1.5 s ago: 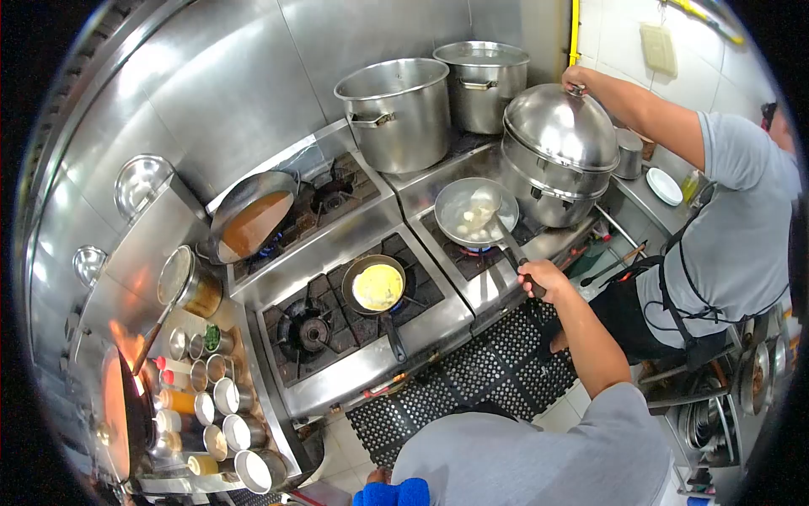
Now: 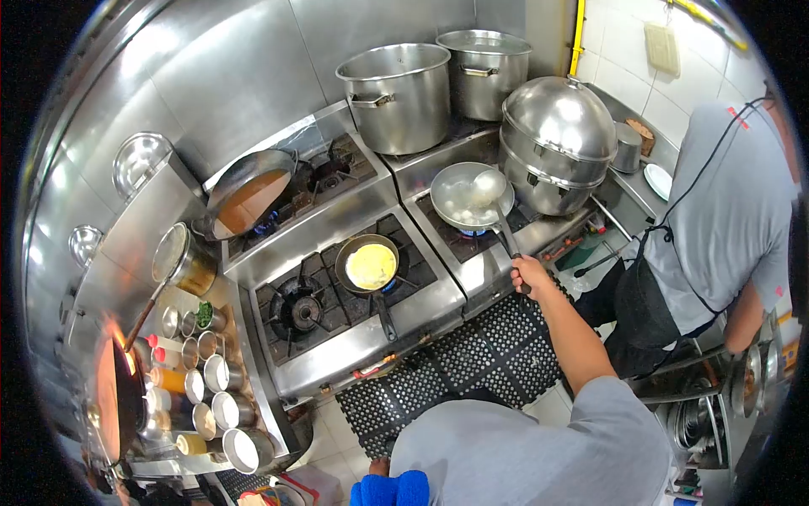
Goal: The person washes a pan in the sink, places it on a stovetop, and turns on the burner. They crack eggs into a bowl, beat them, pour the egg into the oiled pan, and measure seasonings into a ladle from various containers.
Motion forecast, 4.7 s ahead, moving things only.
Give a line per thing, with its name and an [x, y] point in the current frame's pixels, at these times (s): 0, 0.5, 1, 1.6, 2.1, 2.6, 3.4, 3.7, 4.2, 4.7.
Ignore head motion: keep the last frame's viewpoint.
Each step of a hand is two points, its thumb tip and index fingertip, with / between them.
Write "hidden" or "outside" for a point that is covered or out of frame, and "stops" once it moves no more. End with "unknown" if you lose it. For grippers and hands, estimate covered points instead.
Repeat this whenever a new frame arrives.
long-handled steel ladle: [503, 221] [499, 220] [498, 219] [512, 173] [505, 191] [508, 219] [512, 194] [523, 143] [500, 199] [430, 241]
right hand: [513, 262]/[515, 262] [515, 262]/[517, 263] [516, 270]/[514, 271] [534, 262]/[535, 244] [531, 259]/[537, 245] [527, 271]/[530, 266] [530, 237]/[530, 238] [543, 222]/[549, 205] [520, 264]/[529, 242] [465, 287]/[466, 266]

